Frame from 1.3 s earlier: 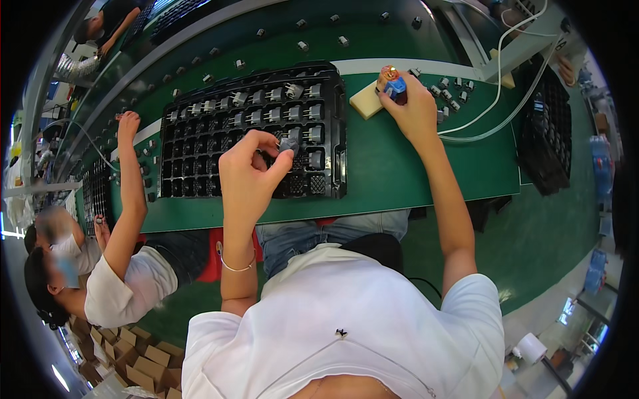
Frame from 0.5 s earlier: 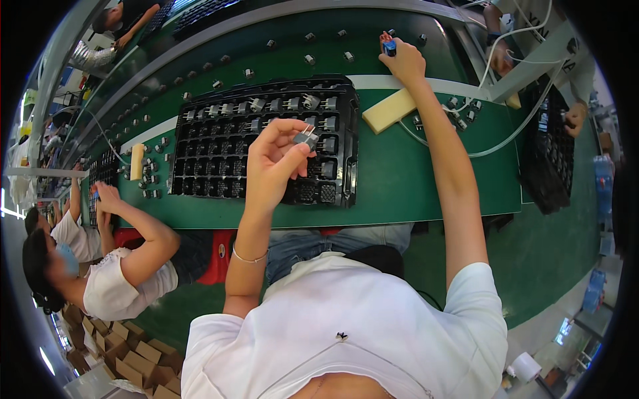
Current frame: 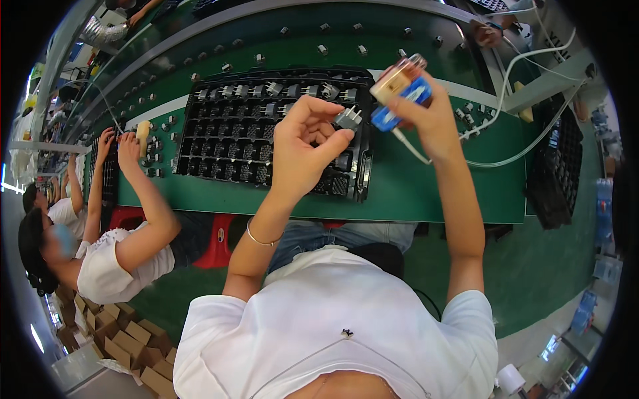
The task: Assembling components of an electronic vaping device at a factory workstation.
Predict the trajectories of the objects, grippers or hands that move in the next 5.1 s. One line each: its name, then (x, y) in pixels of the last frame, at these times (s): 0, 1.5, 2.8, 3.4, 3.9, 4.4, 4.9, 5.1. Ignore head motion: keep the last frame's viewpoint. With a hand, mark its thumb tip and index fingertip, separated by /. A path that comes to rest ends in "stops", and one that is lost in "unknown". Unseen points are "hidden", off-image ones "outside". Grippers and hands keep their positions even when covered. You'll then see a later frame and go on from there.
blue and clear orange tester with white cable: (401, 92) (423, 101) (388, 113) (393, 122) (398, 128) (436, 101) (422, 102) (421, 101)
gray two-pin plug module: hidden (328, 140) (358, 126) (361, 133) (370, 139) hidden hidden hidden
left hand: (349, 135)/(339, 113) (334, 146)/(320, 141) (357, 133)/(346, 119) (364, 136)/(351, 126) (373, 141)/(359, 133) (331, 135)/(303, 137) (332, 131)/(315, 123) (337, 130)/(322, 117)
right hand: (389, 96)/(385, 73) (411, 110)/(423, 93) (377, 126)/(371, 99) (381, 133)/(374, 112) (392, 139)/(379, 113) (422, 105)/(437, 87) (412, 110)/(421, 94) (411, 110)/(423, 93)

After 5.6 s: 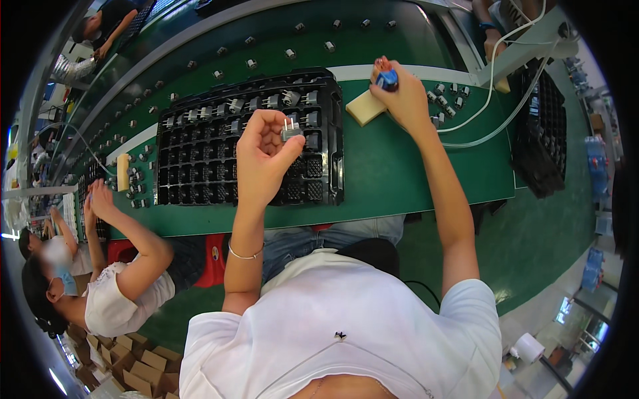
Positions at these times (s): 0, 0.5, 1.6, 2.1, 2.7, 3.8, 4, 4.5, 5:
blue and clear orange tester with white cable: (386, 75) (373, 30) (361, 118) (360, 122) (396, 90) (392, 89) (391, 86) (379, 38) (368, 36)
gray two-pin plug module: (291, 133) (305, 124) (326, 144) (333, 148) (369, 95) hidden hidden hidden hidden
gray two-pin plug module: hidden hidden hidden hidden hidden (233, 117) (238, 119) (264, 124) (298, 121)
left hand: (301, 137)/(288, 124) (309, 136)/(305, 118) (328, 151)/(321, 128) (335, 154)/(326, 131) (273, 130)/(252, 128) (241, 120)/(226, 115) (246, 120)/(231, 114) (263, 123)/(264, 113) (302, 131)/(291, 115)
right hand: (374, 83)/(387, 70) (368, 41)/(379, 33) (355, 128)/(339, 109) (361, 124)/(337, 109) (388, 93)/(384, 82) (380, 99)/(393, 81) (378, 99)/(392, 79) (367, 51)/(379, 40) (355, 49)/(357, 38)

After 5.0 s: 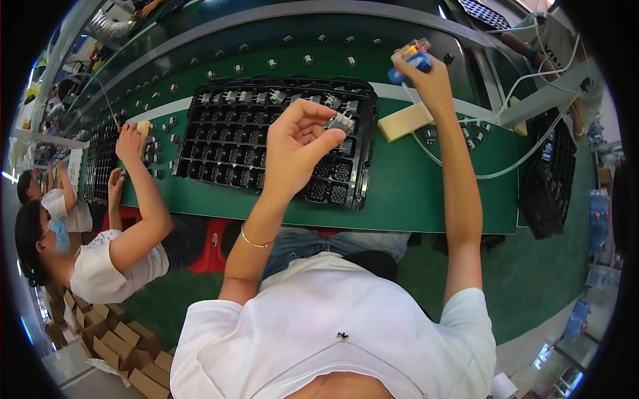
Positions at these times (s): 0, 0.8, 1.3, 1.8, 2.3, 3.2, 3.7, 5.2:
blue and clear orange tester with white cable: (411, 60) (427, 116) (421, 116) (420, 113) (413, 55) (389, 126) (421, 115) (403, 76)
gray two-pin plug module: hidden hidden hidden (341, 135) (327, 121) (366, 137) hidden hidden
left hand: (342, 134)/(335, 117) (340, 148)/(311, 144) (352, 147)/(326, 149) (345, 141)/(326, 134) (327, 127)/(327, 112) (360, 142)/(345, 131) (295, 114)/(273, 124) (341, 122)/(331, 105)
right hand: (398, 69)/(401, 60) (410, 121)/(419, 109) (408, 124)/(425, 111) (408, 120)/(423, 108) (405, 63)/(415, 58) (383, 133)/(373, 112) (408, 122)/(423, 106) (393, 76)/(390, 66)

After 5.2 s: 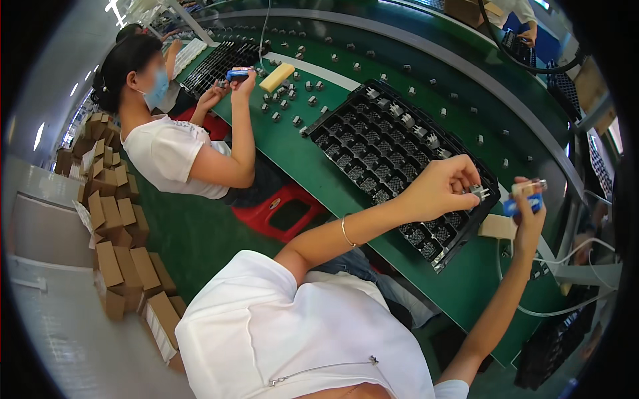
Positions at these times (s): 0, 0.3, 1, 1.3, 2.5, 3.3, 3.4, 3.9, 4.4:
blue and clear orange tester with white cable: (525, 197) (510, 228) (500, 228) (499, 229) (515, 233) stops
gray two-pin plug module: (478, 194) (492, 224) (482, 221) (480, 224) hidden hidden hidden hidden hidden
gray two-pin plug module: hidden hidden hidden hidden hidden (369, 89) (366, 89) (382, 81) (434, 161)
left hand: (475, 203)/(477, 185) (485, 228)/(487, 215) (484, 228)/(484, 216) (482, 229)/(483, 215) (371, 85)/(361, 82) (365, 89)/(367, 87) (364, 88)/(365, 86) (375, 76)/(375, 76) (428, 140)/(446, 157)
right hand: (520, 192)/(521, 182) (504, 227)/(510, 205) (494, 231)/(492, 211) (500, 230)/(492, 208) (504, 233)/(519, 228) stops

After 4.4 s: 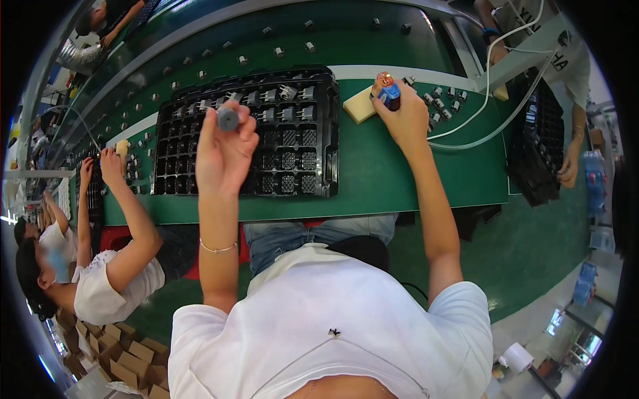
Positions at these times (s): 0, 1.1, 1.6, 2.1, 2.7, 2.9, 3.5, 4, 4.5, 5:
blue and clear orange tester with white cable: (387, 90) (372, 36) (360, 48) (352, 89) (401, 87) (390, 89) (385, 89) (384, 89) (385, 91) (392, 86)
gray two-pin plug module: (228, 120) (270, 120) (289, 97) (318, 106) hidden hidden hidden hidden hidden hidden
gray two-pin plug module: hidden hidden hidden hidden hidden hidden (175, 93) (254, 126) (270, 129) (271, 130)
left hand: (208, 112)/(234, 106) (264, 119)/(269, 103) (291, 104)/(279, 95) (323, 119)/(304, 108) (193, 103)/(174, 112) (189, 97)/(172, 112) (182, 93)/(175, 98) (253, 130)/(245, 117) (272, 134)/(265, 122) (274, 137)/(266, 124)
right hand: (375, 99)/(388, 83) (362, 48)/(374, 40) (341, 56)/(343, 51) (335, 105)/(328, 83) (388, 91)/(398, 75) (378, 99)/(393, 79) (375, 99)/(388, 85) (374, 102)/(386, 87) (375, 104)/(386, 88) (378, 100)/(392, 90)

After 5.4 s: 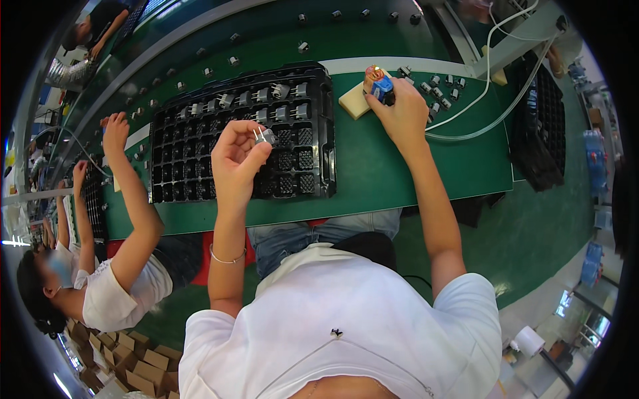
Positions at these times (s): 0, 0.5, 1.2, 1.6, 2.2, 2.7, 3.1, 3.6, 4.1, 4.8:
blue and clear orange tester with white cable: (379, 84) (382, 82) (395, 77) (383, 83) (382, 83) (385, 81) (385, 82) (380, 84) (382, 82) (355, 24)
gray two-pin plug module: (266, 137) (266, 138) (266, 137) (265, 137) (263, 137) (265, 139) (265, 138) (265, 138) (266, 133) (254, 128)
left hand: (268, 144)/(260, 129) (269, 144)/(260, 131) (269, 144)/(261, 130) (269, 144)/(261, 130) (266, 141)/(260, 129) (267, 143)/(260, 130) (268, 143)/(260, 130) (267, 143)/(259, 130) (268, 139)/(260, 127) (254, 129)/(255, 120)
right hand: (370, 95)/(385, 84) (373, 93)/(388, 82) (379, 86)/(392, 86) (372, 94)/(388, 88) (372, 94)/(387, 88) (374, 93)/(390, 87) (375, 92)/(391, 87) (369, 95)/(385, 84) (369, 94)/(384, 83) (350, 37)/(358, 29)

